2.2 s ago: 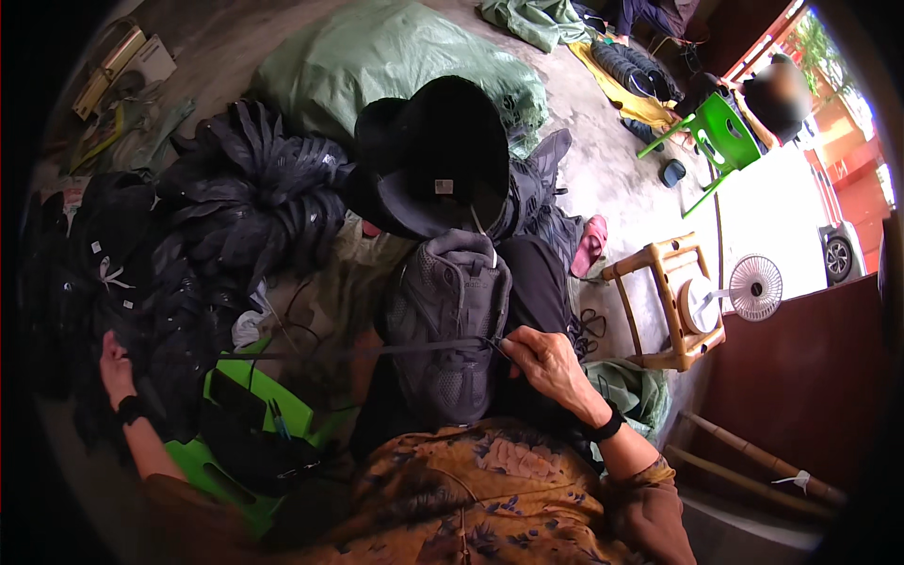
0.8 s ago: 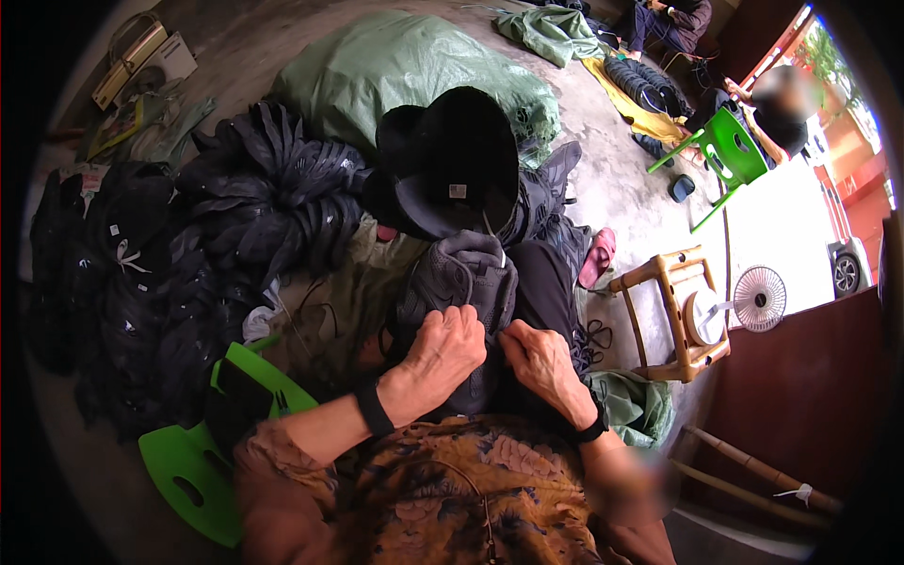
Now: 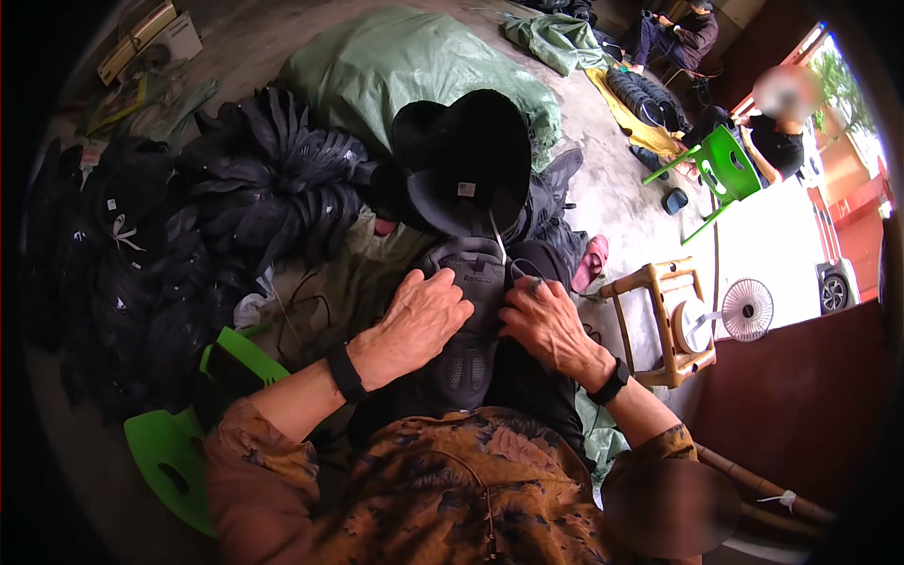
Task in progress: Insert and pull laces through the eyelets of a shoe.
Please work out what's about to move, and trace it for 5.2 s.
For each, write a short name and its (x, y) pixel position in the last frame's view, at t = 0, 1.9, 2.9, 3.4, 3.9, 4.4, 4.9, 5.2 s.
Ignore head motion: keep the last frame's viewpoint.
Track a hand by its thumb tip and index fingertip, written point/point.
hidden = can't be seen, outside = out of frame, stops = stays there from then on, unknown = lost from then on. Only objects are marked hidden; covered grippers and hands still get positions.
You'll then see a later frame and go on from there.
dark gray flat shoelace: (511, 282) (569, 288) (591, 278) (645, 285) (682, 287) (536, 307) (502, 317) (494, 318)
left hand: (447, 325)/(449, 322) (486, 338)/(496, 315) (458, 342)/(479, 305) (462, 342)/(484, 307) (459, 329)/(464, 327) (467, 324)/(467, 323) (470, 374)/(475, 367) (450, 373)/(453, 367)
right hand: (511, 333)/(507, 316) (815, 275)/(803, 268) (761, 244)/(765, 230) unknown

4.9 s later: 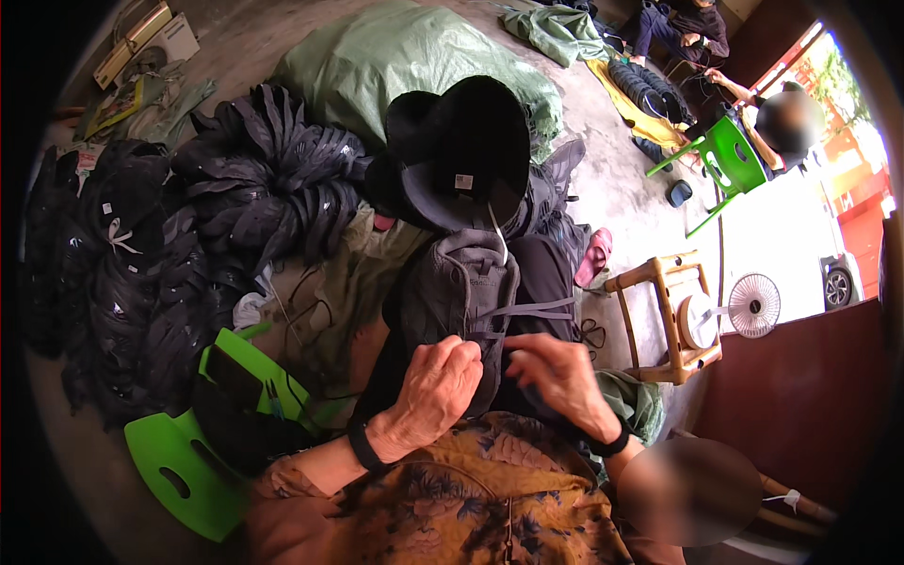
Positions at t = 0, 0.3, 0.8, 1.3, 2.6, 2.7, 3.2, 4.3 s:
dark gray flat shoelace: (506, 316) (498, 317) (489, 327) (489, 333) (484, 349) (493, 344) (552, 375) (501, 327)
left hand: (472, 375)/(477, 369) (451, 375)/(455, 369) (469, 344)/(452, 350) (461, 465)/(465, 455) (463, 398)/(473, 393) (484, 415)/(488, 411) (469, 339)/(480, 323) (454, 331)/(456, 326)
right hand: (522, 350)/(517, 342) (469, 347)/(483, 357) (450, 411)/(446, 402) (458, 385)/(451, 403) (502, 389)/(475, 390) (496, 385)/(466, 393) (736, 348)/(725, 337) (479, 337)/(474, 347)

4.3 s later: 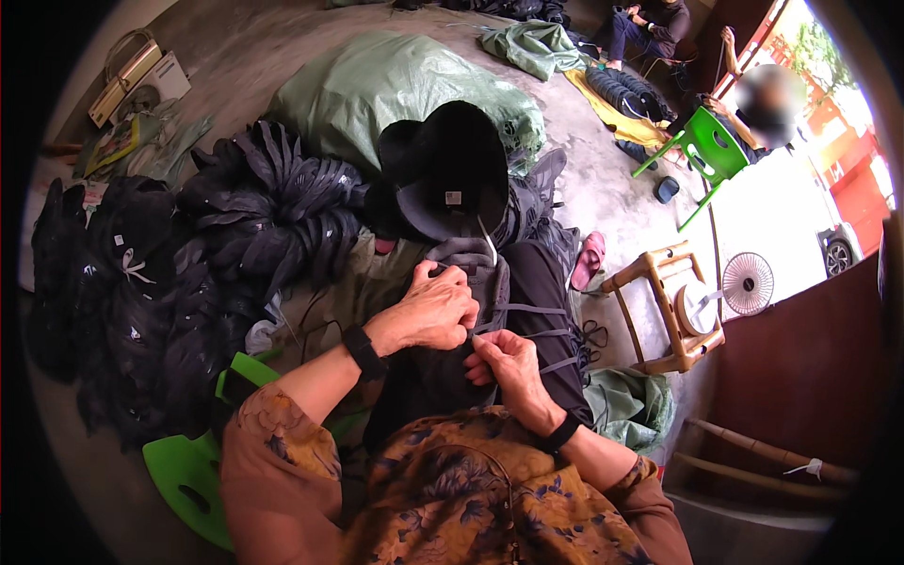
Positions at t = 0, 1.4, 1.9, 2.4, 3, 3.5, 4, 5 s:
dark gray shoe upper: (459, 328) (455, 317) (460, 313) (460, 313) (462, 310) (464, 309) (466, 307) (471, 327)
dark gray flat shoelace: (497, 325) (431, 332) (468, 325) (461, 324) (459, 326) (464, 329) (468, 327) (551, 274)
right hand: (478, 336)/(474, 346) (460, 421)/(445, 406) (464, 413)/(452, 401) (483, 326)/(473, 325) (475, 342)/(466, 323) (470, 351)/(462, 323) (469, 352)/(465, 321) (671, 221)/(661, 206)

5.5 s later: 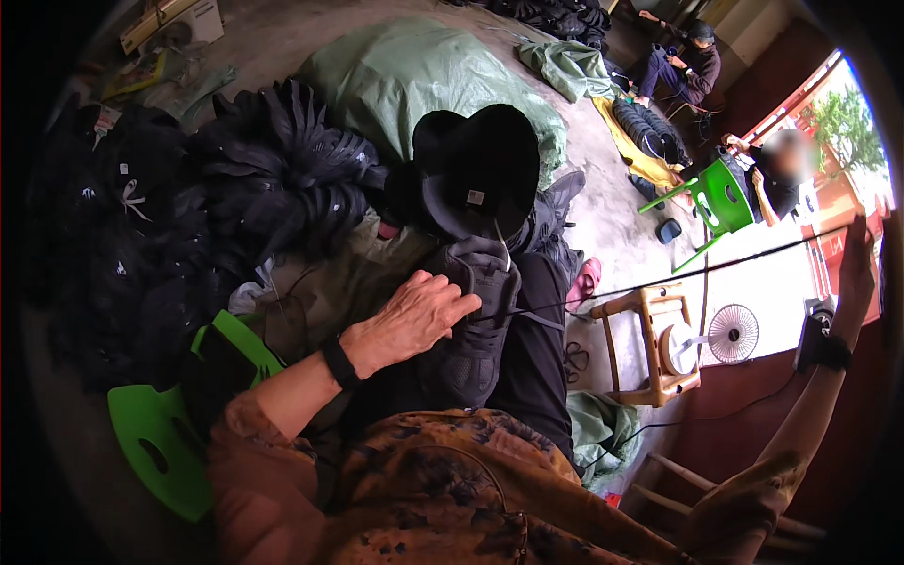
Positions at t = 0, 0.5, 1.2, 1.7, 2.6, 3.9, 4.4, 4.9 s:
dark gray shoe upper: (469, 325) (451, 296) (451, 305) (449, 327) (462, 323) (461, 314) (461, 314) (471, 315)
dark gray flat shoelace: (621, 290) (595, 304) (542, 330) (491, 332) (502, 314) (448, 313) (467, 319) (485, 321)
left hand: (448, 329)/(467, 305) (528, 329)/(543, 303) (517, 333)/(532, 316) (257, 191)/(266, 182) (457, 317)/(457, 292) (166, 163)/(173, 160) (268, 205)/(270, 197) (450, 315)/(450, 305)

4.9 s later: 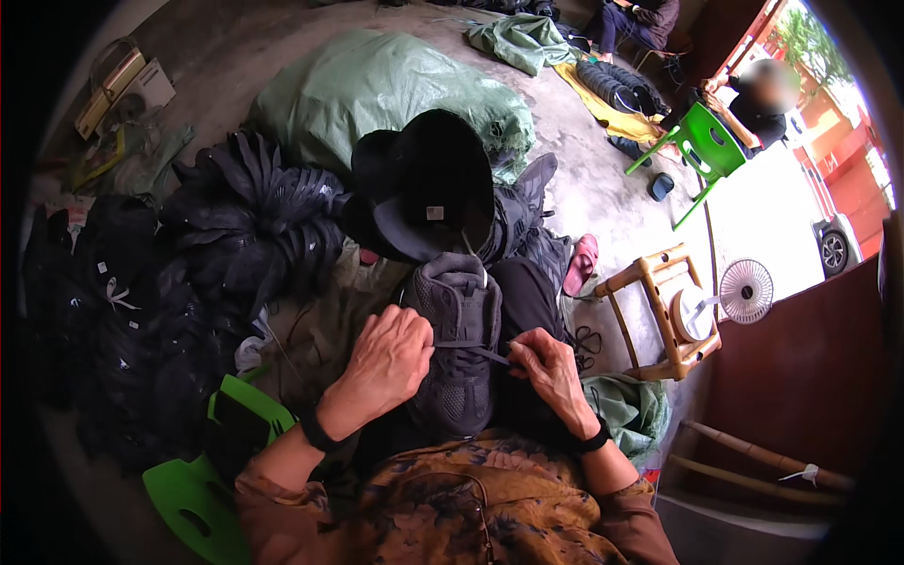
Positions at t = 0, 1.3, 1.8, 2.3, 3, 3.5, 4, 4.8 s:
dark gray flat shoelace: (469, 347) (440, 342) (457, 349) (451, 352) (463, 351) (473, 348) (565, 288) (506, 336)
left hand: (429, 351)/(425, 341) (236, 321)/(241, 315) (425, 337)/(427, 326) (418, 351)/(417, 344) (442, 348)/(442, 343) (439, 359)/(429, 349) (461, 366)/(458, 358) (441, 337)/(438, 341)
right hand: (515, 346)/(513, 347) (494, 341)/(503, 337) (490, 345)/(497, 343) (490, 346)/(498, 344) (492, 341)/(491, 308) (494, 353)/(496, 341) (735, 171)/(728, 168) (555, 310)/(550, 313)

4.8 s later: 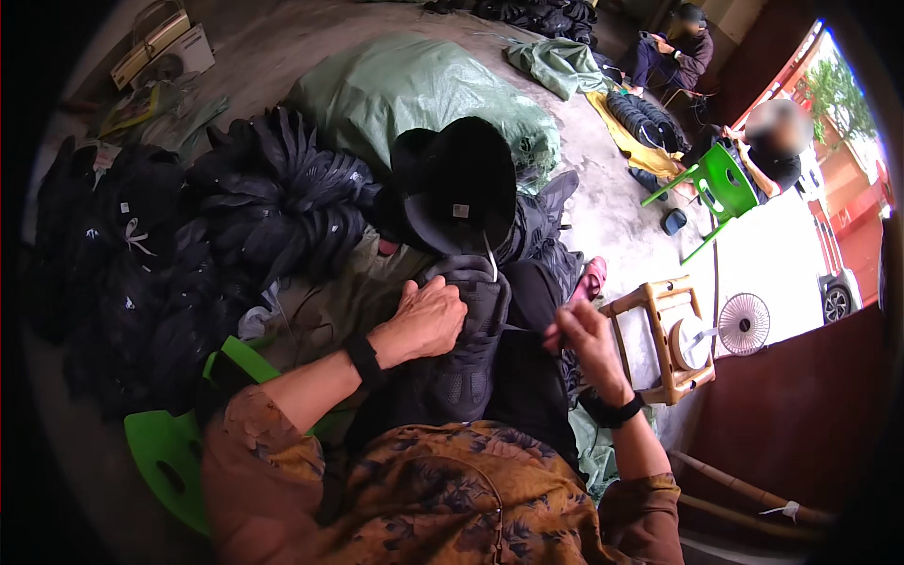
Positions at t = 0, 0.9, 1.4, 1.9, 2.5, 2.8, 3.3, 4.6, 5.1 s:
dark gray flat shoelace: (516, 329) (498, 328) (635, 300) (634, 267) (514, 320) (500, 332) (494, 327) (449, 308) (458, 316)
left hand: (453, 325)/(449, 328) (482, 324)/(468, 304) (455, 332)/(463, 327) (482, 320)/(488, 285) (458, 308)/(482, 264) (470, 311)/(474, 276) (476, 307)/(474, 284) (472, 309)/(483, 277) (460, 340)/(480, 332)
right hand: (563, 313)/(558, 315) (520, 304)/(507, 308) (820, 246)/(815, 232) (831, 184)/(818, 162) (507, 358)/(506, 355) (496, 345)/(499, 340) (485, 339)/(488, 335) (501, 207)/(481, 213) (517, 339)/(509, 331)

